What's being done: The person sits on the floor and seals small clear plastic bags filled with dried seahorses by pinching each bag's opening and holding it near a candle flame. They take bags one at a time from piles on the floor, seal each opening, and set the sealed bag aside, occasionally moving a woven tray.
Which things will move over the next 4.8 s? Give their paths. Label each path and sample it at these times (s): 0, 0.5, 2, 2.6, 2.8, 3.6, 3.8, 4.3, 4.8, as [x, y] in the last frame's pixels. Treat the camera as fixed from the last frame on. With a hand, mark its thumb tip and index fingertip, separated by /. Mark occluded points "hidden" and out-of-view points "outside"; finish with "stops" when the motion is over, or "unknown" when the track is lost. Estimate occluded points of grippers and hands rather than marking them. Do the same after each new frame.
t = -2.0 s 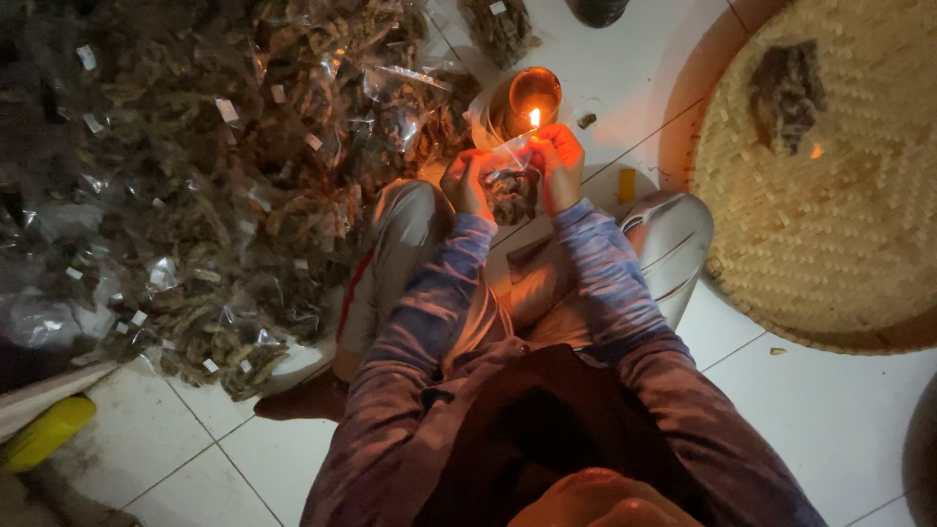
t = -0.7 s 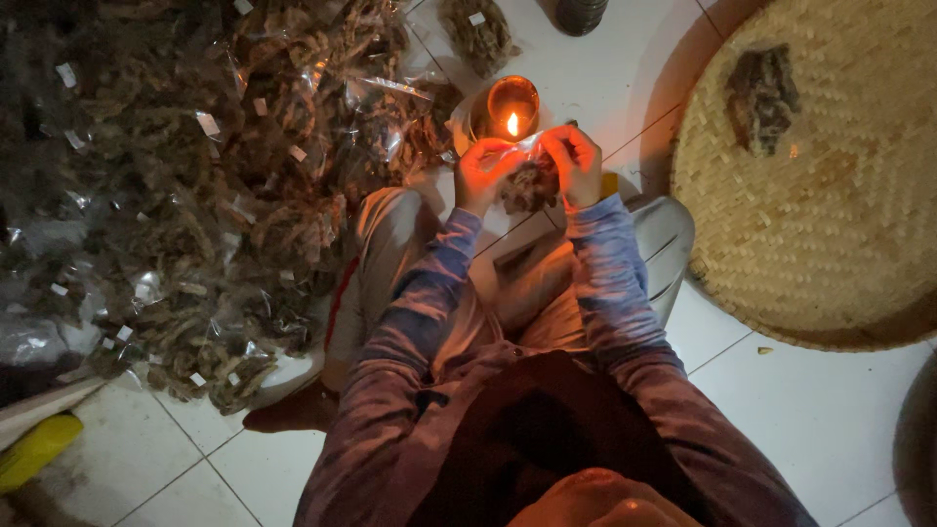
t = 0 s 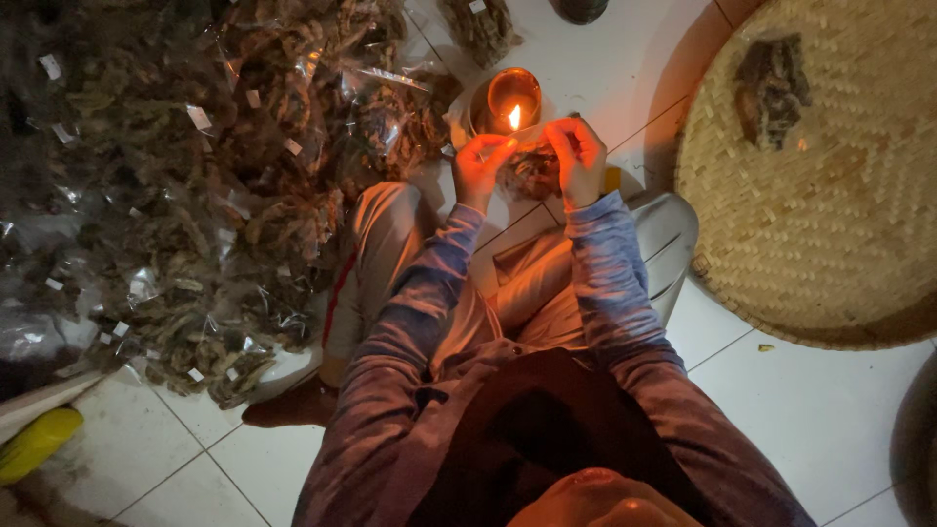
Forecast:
small clear bag of dried seahorses: [530, 168] [535, 167] [544, 165] [548, 166] [549, 167] [551, 170] stops
right hand: [552, 131]/[549, 133] [561, 129]/[557, 134] [580, 128]/[574, 135] [586, 127]/[581, 136] [588, 128]/[582, 134] [594, 130]/[588, 137] [594, 130]/[588, 138] [598, 133]/[594, 140] [601, 133]/[597, 141]

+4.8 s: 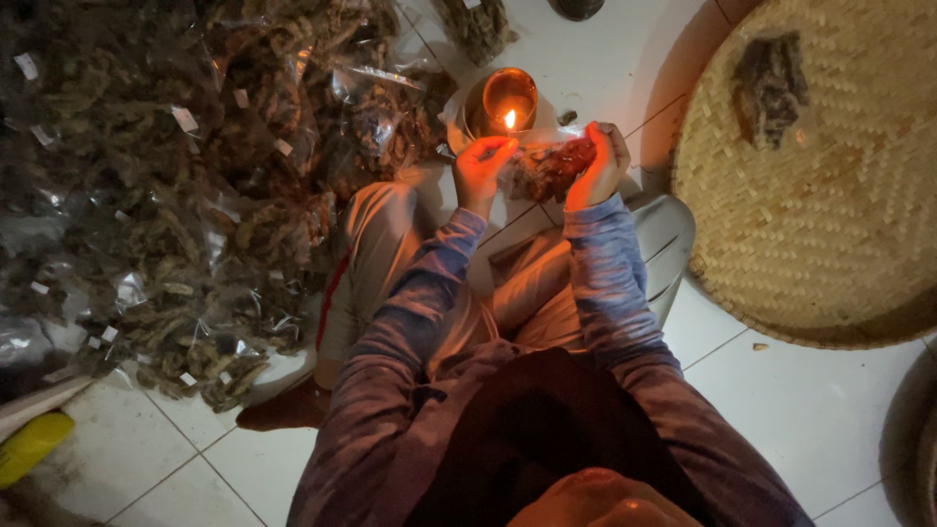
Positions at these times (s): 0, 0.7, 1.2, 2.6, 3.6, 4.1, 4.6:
small clear bag of dried seahorses: [769, 89] [769, 89] [769, 89] [806, 130] [544, 194] [538, 240] [550, 171]
left hand: [510, 146]/[511, 142] [514, 151]/[514, 147] [531, 165]/[527, 156] [486, 154]/[453, 122] [557, 176]/[546, 137] [552, 168]/[580, 159] [522, 126]/[560, 119]
right hand: [597, 127]/[593, 135] [601, 129]/[599, 133] [553, 154]/[551, 151] [827, 97]/[828, 100] [581, 142]/[569, 116] [590, 202]/[592, 192] [571, 134]/[587, 117]

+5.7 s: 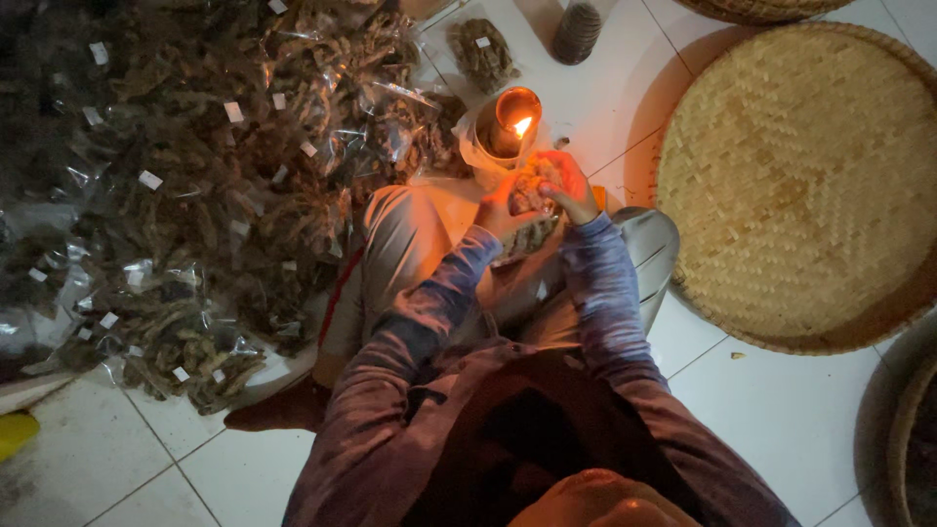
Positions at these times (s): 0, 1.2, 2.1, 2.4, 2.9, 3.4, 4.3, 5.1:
small clear bag of dried seahorses: [531, 209] [549, 236] [558, 268] [559, 277] [558, 283] [547, 277] [526, 255] [509, 245]
left hand: [544, 212]/[520, 170] [562, 229]/[553, 195] [570, 263]/[562, 235] [572, 267]/[563, 243] [558, 253]/[558, 242] [539, 241]/[544, 238] [522, 219]/[528, 219] [514, 223]/[510, 187]
right hand: [541, 187]/[541, 155] [574, 189]/[572, 186] [576, 237]/[565, 219] [594, 257]/[596, 238] [585, 252]/[585, 235] [575, 243]/[600, 218] [557, 231]/[558, 219] [539, 212]/[534, 211]

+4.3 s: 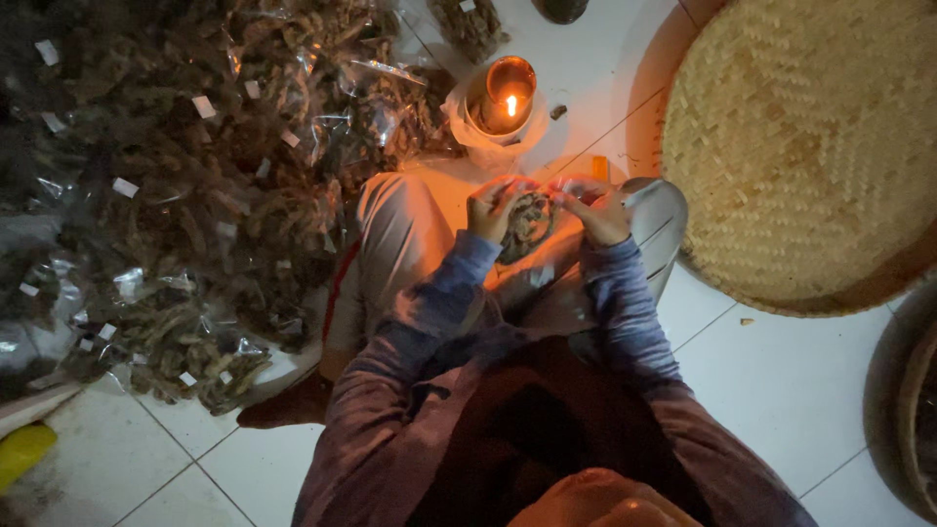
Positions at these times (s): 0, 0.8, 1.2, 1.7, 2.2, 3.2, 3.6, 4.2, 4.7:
small clear bag of dried seahorses: [527, 224] [509, 214] [511, 231] [528, 242] [547, 229] [545, 231] [540, 233] [515, 203] [508, 199]
left hand: [521, 187]/[527, 186] [513, 192]/[506, 154] [515, 202]/[513, 196] [526, 227]/[521, 224] [521, 186]/[520, 180] [523, 189]/[532, 179] [525, 186]/[525, 185] [507, 149]/[503, 145] [499, 147]/[495, 147]
right hand: [557, 198]/[558, 184] [538, 179]/[532, 177] [531, 199]/[528, 196] [534, 226]/[537, 223] [566, 178]/[567, 176] [587, 188]/[574, 188] [573, 183]/[562, 182] [522, 150]/[523, 148] [519, 146]/[518, 146]

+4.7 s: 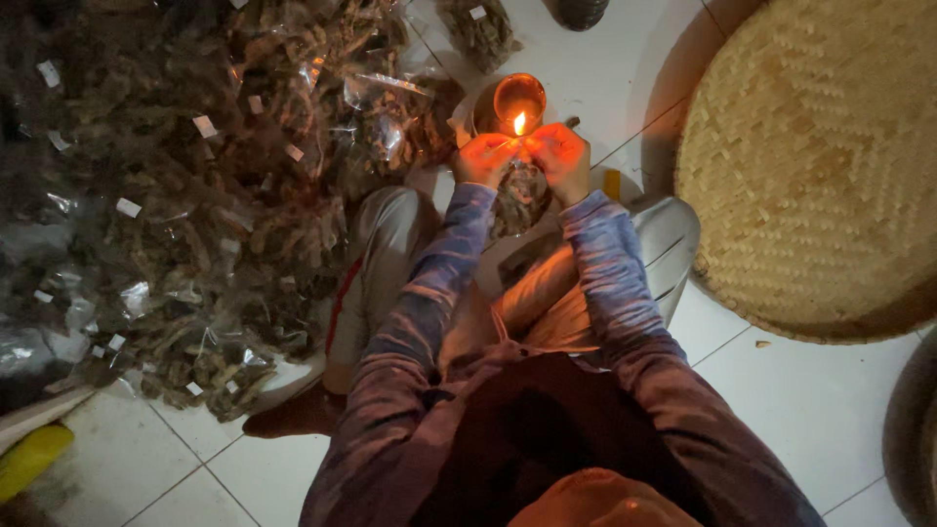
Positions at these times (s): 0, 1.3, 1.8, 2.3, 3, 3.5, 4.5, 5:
left hand: [513, 142]/[509, 142] [511, 153]/[508, 152] [509, 156]/[506, 153] [507, 160]/[503, 157] [501, 164]/[498, 159] [491, 167]/[489, 163] [487, 170]/[486, 166] [508, 169]/[501, 166]
right hand: [532, 141]/[531, 141] [540, 142]/[539, 144] [541, 143]/[541, 146] [542, 143]/[542, 146] [539, 146]/[542, 143] [532, 147]/[533, 146] [533, 151]/[547, 137] [561, 151]/[561, 145]

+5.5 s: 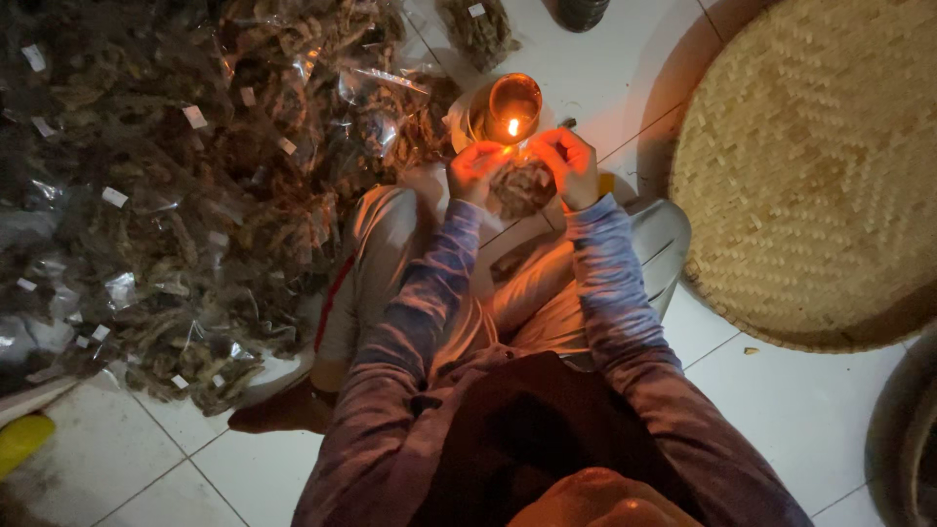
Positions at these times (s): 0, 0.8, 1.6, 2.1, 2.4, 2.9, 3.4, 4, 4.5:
small clear bag of dried seahorses: [523, 184] [530, 181] [537, 178] [539, 178] [541, 179] [542, 179] [547, 177] stops
right hand: [539, 147]/[538, 149] [550, 143]/[547, 145] [561, 143]/[560, 145] [566, 143]/[563, 145] [569, 144]/[566, 147] [573, 144]/[572, 147] [579, 146]/[577, 149] [582, 146]/[580, 150] [588, 147]/[586, 153]

